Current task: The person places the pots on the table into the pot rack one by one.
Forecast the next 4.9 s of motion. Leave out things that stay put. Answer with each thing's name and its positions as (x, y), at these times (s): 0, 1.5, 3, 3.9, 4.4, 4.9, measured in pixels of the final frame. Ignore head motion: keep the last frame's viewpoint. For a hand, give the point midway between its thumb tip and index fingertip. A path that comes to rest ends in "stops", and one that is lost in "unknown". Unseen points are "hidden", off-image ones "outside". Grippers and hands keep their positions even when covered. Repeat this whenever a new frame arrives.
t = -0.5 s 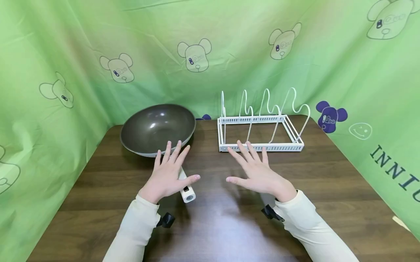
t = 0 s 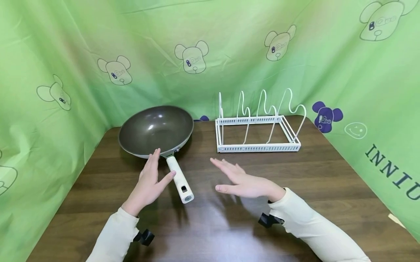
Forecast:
white wok with dark interior: (157, 132) (157, 132) (155, 131) (158, 114) (156, 111) (154, 105)
left hand: (177, 160) (189, 158) (182, 164) (194, 155) (199, 153) (204, 151)
right hand: (225, 172) (186, 183) (186, 190) (199, 185) (204, 182) (214, 180)

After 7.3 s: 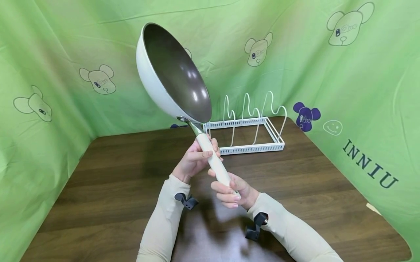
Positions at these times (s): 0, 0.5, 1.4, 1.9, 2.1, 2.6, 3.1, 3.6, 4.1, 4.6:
white wok with dark interior: (173, 77) (179, 74) (189, 70) (199, 69) (204, 69) (219, 75) (226, 81) (228, 90) (229, 98) (227, 104)
left hand: (223, 148) (227, 147) (235, 146) (243, 147) (247, 149) (253, 150) (258, 153) (259, 156) (259, 160) (259, 163)
right hand: (233, 178) (240, 176) (243, 176) (246, 177) (251, 180) (258, 182) (262, 185) (265, 188) stops

